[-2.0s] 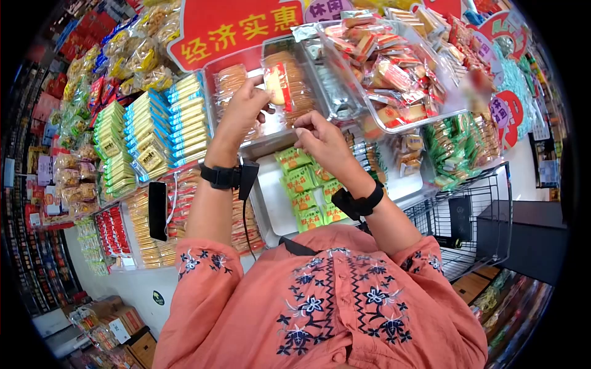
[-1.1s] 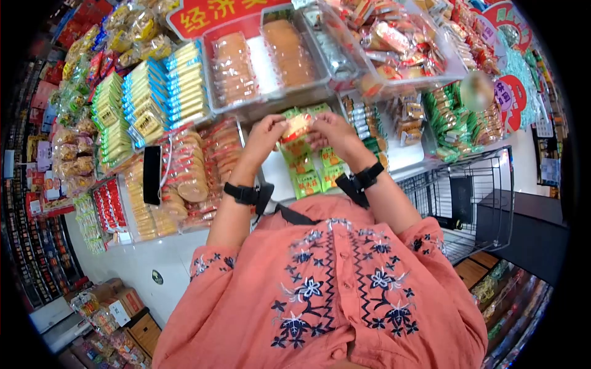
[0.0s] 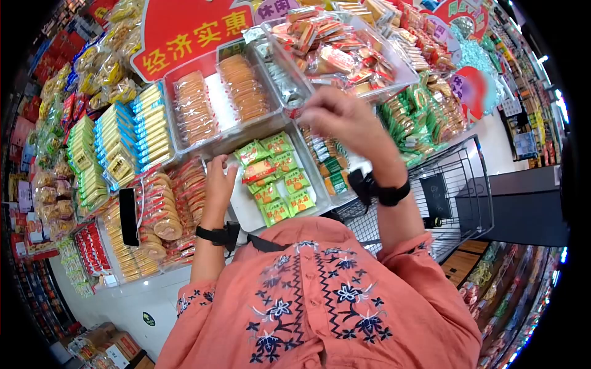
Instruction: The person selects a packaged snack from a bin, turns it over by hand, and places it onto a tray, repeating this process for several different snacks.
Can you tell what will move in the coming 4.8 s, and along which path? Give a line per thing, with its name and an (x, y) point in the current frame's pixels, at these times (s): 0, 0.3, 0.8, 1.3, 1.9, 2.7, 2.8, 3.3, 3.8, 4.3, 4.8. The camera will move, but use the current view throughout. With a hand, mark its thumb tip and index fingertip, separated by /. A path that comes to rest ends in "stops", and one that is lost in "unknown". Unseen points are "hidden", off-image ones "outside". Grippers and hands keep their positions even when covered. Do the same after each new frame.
red and yellow biscuit packet: hidden hidden (322, 76) (274, 113) (246, 155) (243, 154) (243, 155) (248, 155) (256, 166) (256, 168) (256, 171)
left hand: (235, 167)/(224, 157) (237, 164)/(229, 155) (236, 168)/(230, 161) (228, 150)/(238, 148) (216, 150)/(233, 150) (229, 160)/(226, 144) (229, 161)/(227, 145) (233, 159)/(227, 149) (242, 169)/(233, 163) (241, 174)/(232, 166) (233, 161)/(226, 153)
right hand: (308, 116)/(306, 116) (330, 77)/(337, 73) (321, 77)/(330, 70) (294, 117)/(281, 114) (263, 156)/(255, 149) (264, 151)/(262, 140) (264, 151)/(262, 140) (266, 151)/(265, 142) (273, 163)/(271, 154) (272, 169)/(271, 160) (331, 82)/(328, 80)

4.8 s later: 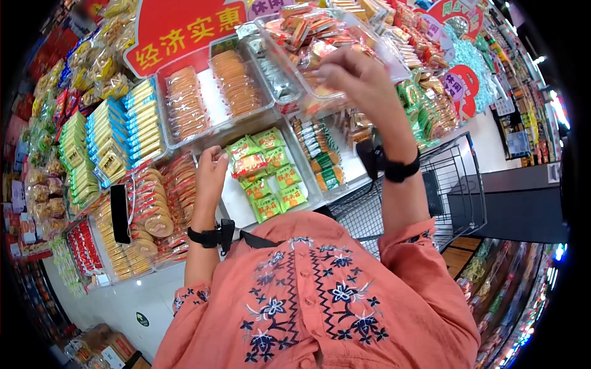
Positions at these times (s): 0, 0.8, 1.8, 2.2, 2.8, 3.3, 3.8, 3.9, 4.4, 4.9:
red and yellow biscuit packet: hidden (324, 57) (243, 135) (246, 131) (244, 144) (244, 145) (241, 141) (235, 144) (248, 160) (246, 152)
left hand: (225, 156)/(217, 148) (231, 161)/(226, 153) (219, 144)/(231, 139) (234, 149)/(239, 143) (224, 152)/(231, 147) (222, 150)/(226, 146) (231, 150)/(231, 144) (227, 148)/(227, 140) (244, 149)/(237, 136) (232, 153)/(234, 149)
right hand: (323, 74)/(321, 73) (338, 62)/(340, 54) (260, 135)/(254, 138) (257, 140)/(252, 139) (263, 135)/(261, 134) (262, 140)/(261, 139) (261, 145)/(259, 138) (256, 153)/(253, 148) (255, 143)/(252, 142) (263, 146)/(262, 140)

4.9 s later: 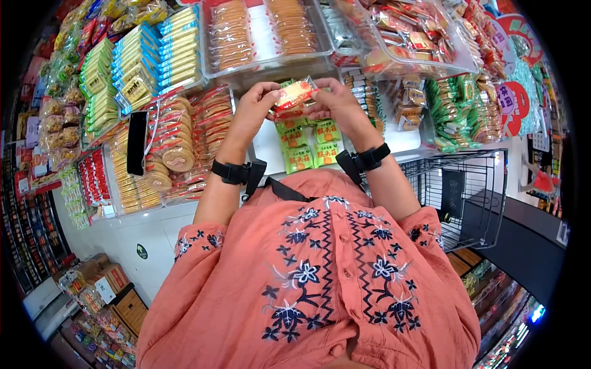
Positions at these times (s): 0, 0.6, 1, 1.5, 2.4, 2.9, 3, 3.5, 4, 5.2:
red and yellow biscuit packet: (294, 95) (292, 102) (291, 108) (292, 110) (256, 10) (260, 8) (261, 8) (262, 8) hidden (257, 5)
left hand: (279, 92)/(280, 89) (278, 96)/(275, 93) (280, 105)/(271, 95) (287, 115)/(281, 101) (260, 14)/(253, 15) (270, 16)/(244, 3) (270, 15)/(246, 3) (270, 14)/(247, 4) (268, 3)/outside (259, 20)/(258, 23)
right hand: (315, 92)/(314, 87) (311, 100)/(313, 100) (306, 112)/(309, 109) (305, 112)/(305, 105) (299, 56)/(299, 45) stops

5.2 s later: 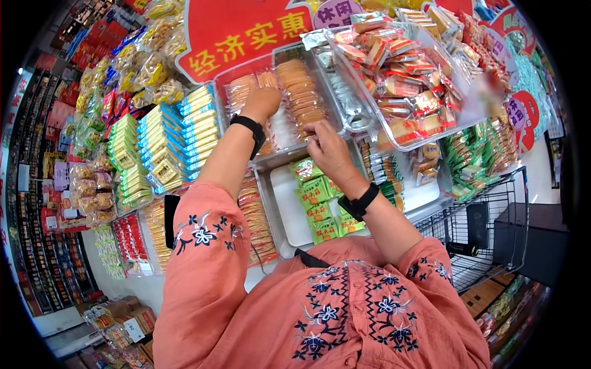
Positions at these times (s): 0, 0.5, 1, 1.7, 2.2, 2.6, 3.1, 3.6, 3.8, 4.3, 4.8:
red and yellow biscuit packet: hidden hidden (385, 61) (380, 60) (396, 52) (325, 188) (305, 197) (298, 180) stops
left hand: (272, 99)/(272, 100) (269, 83)/(270, 78) (295, 184)/(300, 177) (306, 205)/(311, 197) (302, 200)/(305, 188) (328, 211)/(305, 174) (301, 214)/(295, 199) (266, 196)/(278, 182) (270, 193)/(279, 181) (270, 187)/(275, 179) (271, 187)/(276, 178)
right hand: (314, 140)/(310, 128) (314, 139)/(310, 129) (314, 180)/(310, 173) (393, 58)/(383, 39) (425, 50)/(410, 31) (383, 174)/(353, 147) (328, 180)/(318, 151) (319, 173)/(321, 155) (319, 171)/(321, 156) (323, 174)/(322, 166) (323, 176)/(321, 162)

